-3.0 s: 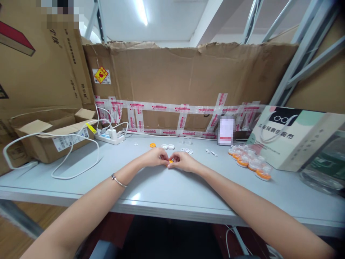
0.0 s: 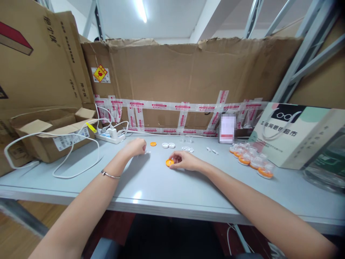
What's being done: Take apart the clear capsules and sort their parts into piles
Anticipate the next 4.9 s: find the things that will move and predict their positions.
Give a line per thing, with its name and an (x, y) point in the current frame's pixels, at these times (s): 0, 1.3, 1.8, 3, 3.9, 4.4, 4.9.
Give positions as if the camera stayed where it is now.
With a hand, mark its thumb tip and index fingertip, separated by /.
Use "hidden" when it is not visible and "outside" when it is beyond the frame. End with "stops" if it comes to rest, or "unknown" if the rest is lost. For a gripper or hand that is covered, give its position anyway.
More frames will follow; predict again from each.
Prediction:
orange plastic disc: (169, 163) (173, 165) (169, 163) (171, 151) (153, 148) stops
small white round cap: hidden hidden hidden (169, 164) (133, 144) (136, 144) hidden
left hand: (141, 151)/(142, 153) (170, 162)/(166, 163) (157, 149)/(157, 151) (164, 159)/(164, 153) (132, 144)/(132, 144) (137, 144)/(135, 144) (153, 142)/(153, 144)
right hand: (171, 168)/(169, 162) (171, 169)/(173, 164) (170, 169)/(171, 163) (171, 156)/(172, 152) (152, 150)/(154, 147) (155, 145)/(157, 143) (246, 150)/(248, 150)

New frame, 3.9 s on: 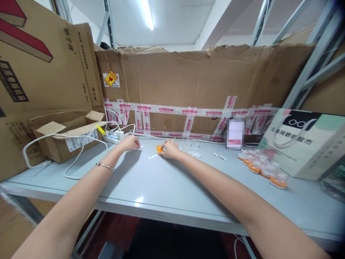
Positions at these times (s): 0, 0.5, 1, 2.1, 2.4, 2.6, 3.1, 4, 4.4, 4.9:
orange plastic disc: (254, 169) (254, 169) (256, 168) (184, 166) stops
clear capsule dome: (256, 163) (256, 163) (258, 163) (187, 161) (187, 163) (192, 153) (206, 144) stops
white plastic stem: hidden hidden hidden hidden hidden (186, 163) (184, 163) (185, 163) (183, 162) (182, 156)
left hand: (139, 147)/(139, 148) (143, 147)/(142, 147) (161, 146)/(160, 148) (188, 171)/(183, 167) (187, 173)/(183, 169) (187, 173)/(185, 170) (186, 172)/(185, 170) (185, 175)/(183, 162) (185, 165)/(186, 165) (184, 158)/(184, 155)
right hand: (159, 154)/(160, 151) (162, 149)/(164, 147) (258, 158)/(259, 158) (183, 166)/(186, 162) (183, 165)/(185, 163) (188, 155)/(187, 152) (205, 145)/(206, 143) (184, 173)/(183, 167) stops

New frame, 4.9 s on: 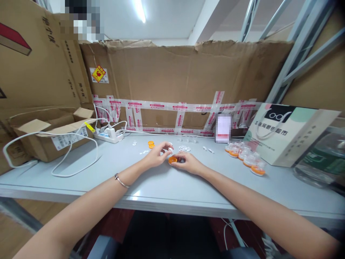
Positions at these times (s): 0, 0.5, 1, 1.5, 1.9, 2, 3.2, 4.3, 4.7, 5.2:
white plastic wheel: hidden (172, 148) (173, 146) (173, 148) (175, 151) (175, 151) (183, 144) hidden hidden hidden
white plastic wheel: hidden hidden hidden hidden hidden hidden (170, 144) (173, 150) (175, 150) (175, 151)
left hand: (172, 151)/(172, 149) (172, 151)/(172, 144) (172, 150)/(174, 145) (171, 150)/(175, 147) (171, 152)/(176, 149) (172, 153)/(176, 150) (168, 145)/(170, 142) (172, 151)/(174, 148) (171, 151)/(175, 148) (172, 152)/(175, 150)
right hand: (172, 164)/(169, 161) (176, 149)/(173, 146) (174, 147)/(174, 145) (173, 146)/(170, 146) (174, 149)/(170, 148) (175, 149)/(171, 148) (184, 142)/(183, 143) (174, 148)/(172, 149) stops

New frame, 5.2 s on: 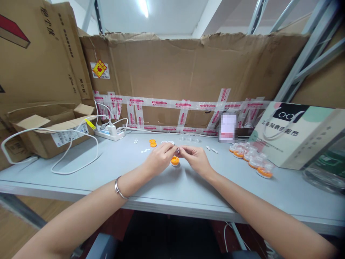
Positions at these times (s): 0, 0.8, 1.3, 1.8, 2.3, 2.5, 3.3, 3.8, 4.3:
orange plastic disc: (175, 160) (175, 160) (175, 160) (175, 160) (175, 160) (175, 160) (175, 160) (174, 158) (173, 153)
white round capsule base: (175, 165) (175, 165) (175, 165) (175, 165) (175, 165) (175, 165) (175, 165) (174, 161) (173, 154)
white plastic stem: (177, 151) (177, 151) (175, 150) (175, 149) (169, 139) (170, 142) (181, 144) (208, 150) hidden
white plastic wheel: (178, 151) (179, 151) (177, 149) (181, 147) (190, 147) (189, 148) hidden hidden hidden
left hand: (175, 152)/(178, 150) (177, 153)/(180, 150) (176, 152)/(177, 147) (175, 152)/(178, 148) (170, 142)/(171, 139) (172, 144)/(173, 142) (176, 150)/(178, 147) (174, 161)/(177, 151) (174, 156)/(175, 152)
right hand: (179, 149)/(173, 149) (178, 148)/(176, 149) (178, 149)/(178, 151) (181, 147)/(183, 150) (190, 145)/(192, 147) (189, 146)/(189, 148) (186, 146)/(183, 145) (213, 151)/(211, 152) (201, 149)/(197, 148)

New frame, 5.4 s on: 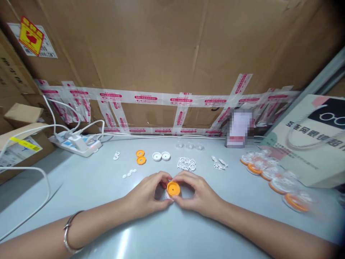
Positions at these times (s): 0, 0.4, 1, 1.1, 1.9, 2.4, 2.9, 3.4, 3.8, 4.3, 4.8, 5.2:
orange plastic disc: (173, 189) (175, 174) (163, 166) stops
white round capsule base: (173, 196) (167, 196) (166, 199) (166, 199) (167, 200) (168, 202) (167, 201) (166, 199) (166, 199) (166, 198) (164, 195) (162, 194)
tiny white disc: hidden hidden hidden hidden hidden hidden (155, 193) (103, 230) (106, 226) (115, 199) (122, 179) (122, 179)
left hand: (169, 201)/(173, 183) (164, 203)/(165, 190) (164, 206)/(165, 195) (164, 205)/(165, 194) (168, 199)/(167, 197) (163, 200)/(161, 200) (153, 189)/(153, 191) (137, 176)/(140, 178) (104, 224)/(111, 223) (131, 177)/(135, 181) (165, 203)/(167, 186) (170, 206)/(165, 189)
right hand: (177, 198)/(171, 186) (178, 181)/(174, 169) (163, 171)/(164, 163) (167, 174)/(165, 168) (169, 207)/(167, 195) (169, 208)/(165, 196) (171, 209)/(165, 196) (170, 207)/(165, 195) (171, 206)/(165, 195) (171, 205)/(165, 194) (171, 200)/(162, 189) (167, 197)/(164, 195)

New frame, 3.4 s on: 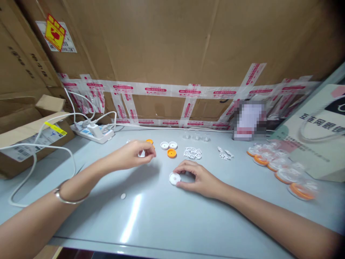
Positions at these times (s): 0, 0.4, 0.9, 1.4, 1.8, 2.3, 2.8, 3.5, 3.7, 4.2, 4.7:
tiny white disc: (123, 196) (124, 195) (130, 176) (135, 161) stops
left hand: (150, 157)/(151, 160) (123, 194)/(128, 193) (143, 160)/(146, 163) (173, 181)/(175, 168) (178, 184)/(173, 171) (180, 186)/(175, 175) (177, 183)/(174, 175) (173, 167)/(173, 168) (170, 167)/(171, 169) (139, 159)/(138, 165) (169, 173)/(168, 173)
right hand: (178, 185)/(173, 175) (178, 184)/(174, 175) (178, 183)/(173, 174) (178, 180)/(171, 171) (175, 177)/(173, 176) (178, 179)/(177, 178) (178, 179)/(179, 180) (177, 166)/(175, 166) (175, 167)/(174, 167) (176, 184)/(172, 171) (173, 183)/(173, 176)

